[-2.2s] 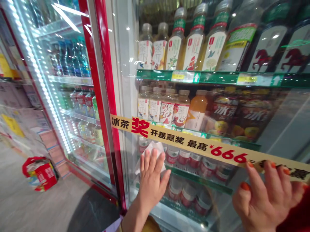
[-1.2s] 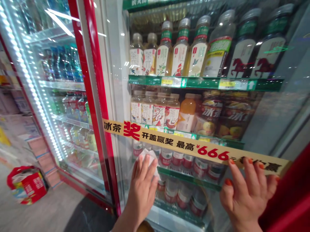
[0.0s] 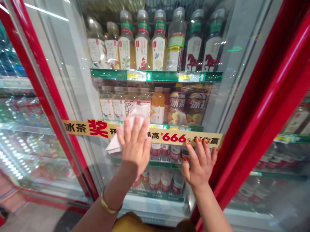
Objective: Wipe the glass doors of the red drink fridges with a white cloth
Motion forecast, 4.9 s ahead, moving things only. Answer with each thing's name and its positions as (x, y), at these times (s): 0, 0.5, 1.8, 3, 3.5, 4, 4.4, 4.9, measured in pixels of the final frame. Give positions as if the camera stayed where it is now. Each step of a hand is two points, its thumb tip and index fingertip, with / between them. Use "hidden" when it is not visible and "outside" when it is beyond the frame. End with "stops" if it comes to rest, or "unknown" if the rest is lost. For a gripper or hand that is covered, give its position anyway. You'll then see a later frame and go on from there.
white cloth: (132, 128) (148, 127) (143, 146) (111, 134) (121, 137) (140, 140) (129, 130) (147, 126)
left hand: (147, 143)/(148, 126) (163, 144)/(170, 127) (158, 156)/(167, 146) (127, 145)/(117, 130) (134, 146)/(126, 130) (153, 153)/(149, 136) (147, 142)/(139, 123) (164, 141)/(161, 122)
right hand: (186, 157)/(186, 143) (190, 160)/(202, 149) (186, 158)/(189, 144) stops

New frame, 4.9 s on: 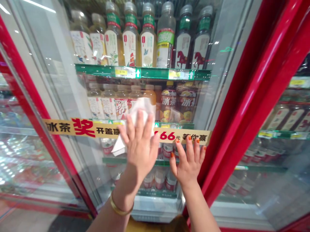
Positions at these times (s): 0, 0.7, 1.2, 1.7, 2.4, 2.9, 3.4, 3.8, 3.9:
white cloth: (136, 124) (153, 156) (148, 151) (146, 150) (84, 136) (67, 146) (82, 140) (114, 155) (93, 132)
left hand: (154, 139)/(150, 120) (170, 167)/(176, 157) (168, 163)/(175, 156) (158, 160)/(169, 150) (107, 148)/(94, 133) (100, 153)/(79, 143) (111, 152)/(91, 141) (132, 163)/(122, 150) (119, 144)/(100, 131)
right hand: (173, 153)/(177, 142) (181, 160)/(196, 153) (178, 160)/(188, 144) (172, 153)/(183, 142) stops

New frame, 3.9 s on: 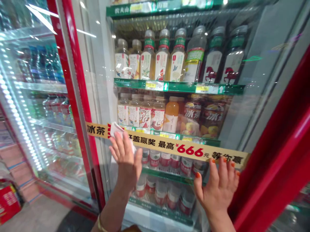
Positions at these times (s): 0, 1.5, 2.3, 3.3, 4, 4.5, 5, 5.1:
white cloth: (121, 137) (114, 113) (124, 175) (134, 156) (151, 134) (179, 138) (222, 129) (224, 141)
left hand: (141, 152)/(127, 137) (139, 125)/(129, 104) (136, 178)/(131, 167) (149, 163)/(151, 149) (173, 168)/(152, 130) (164, 161)/(149, 128) (163, 144)/(157, 122) (162, 145)/(156, 122)
right hand: (197, 171)/(213, 162) (195, 170)/(210, 162) (196, 173)/(211, 163) (170, 171)/(168, 156) (160, 148)/(158, 131) (159, 145)/(164, 123) (189, 137)/(203, 119) (197, 144)/(217, 128)

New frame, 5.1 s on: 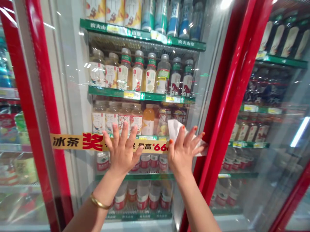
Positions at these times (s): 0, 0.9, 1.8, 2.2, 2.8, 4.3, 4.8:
white cloth: (185, 137) (183, 131) (174, 128) (159, 137) (167, 131) (132, 110) (136, 118)
left hand: (142, 146)/(135, 128) (138, 150)/(130, 128) (120, 140)/(113, 124) (120, 140)/(113, 124) (118, 144)/(113, 125) (86, 159)/(74, 147) (90, 157)/(81, 145)
right hand: (169, 142)/(180, 129) (164, 137)/(171, 122) (155, 136)/(157, 120) (145, 146)/(143, 130) (149, 141)/(153, 126) (109, 126)/(104, 105) (113, 129)/(107, 108)

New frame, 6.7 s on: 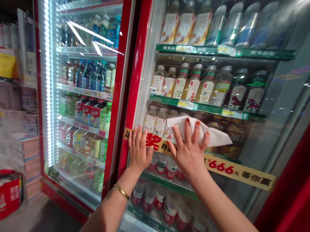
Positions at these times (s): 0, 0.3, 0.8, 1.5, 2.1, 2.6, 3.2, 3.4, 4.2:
white cloth: (196, 132) (180, 131) (187, 136) (232, 172) (223, 168) (228, 160) (234, 154) (251, 154) (231, 146)
left hand: (152, 146)/(146, 130) (151, 145)/(146, 130) (151, 145)/(152, 132) (174, 149)/(180, 135) (193, 151)/(201, 136) stops
right hand: (165, 142)/(169, 125) (165, 143)/(162, 128) (170, 149)/(168, 134) (201, 168)/(205, 154) (199, 171)/(200, 159) (204, 165)/(205, 151) (212, 158)/(210, 145) (231, 157)/(225, 146) (213, 143)/(224, 127)

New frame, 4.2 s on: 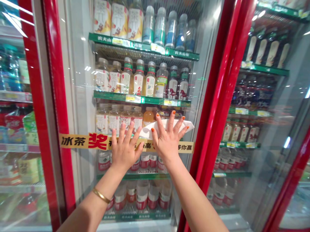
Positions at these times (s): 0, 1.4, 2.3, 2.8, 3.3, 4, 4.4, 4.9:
white cloth: (167, 129) (155, 130) (118, 130) (102, 122) (105, 128) (149, 128) (157, 126) (169, 138)
left hand: (142, 141)/(141, 127) (119, 143)/(114, 129) (90, 146)/(81, 131) (91, 155)/(77, 137) (91, 147)/(80, 128) (104, 139)/(97, 123) (125, 135)/(122, 120) (124, 136)/(122, 121)
right hand: (157, 130)/(160, 115) (147, 135)/(153, 118) (103, 141)/(102, 122) (83, 136)/(81, 115) (91, 145)/(85, 127) (130, 133)/(136, 115) (143, 133)/(150, 116) (154, 143)/(163, 127)

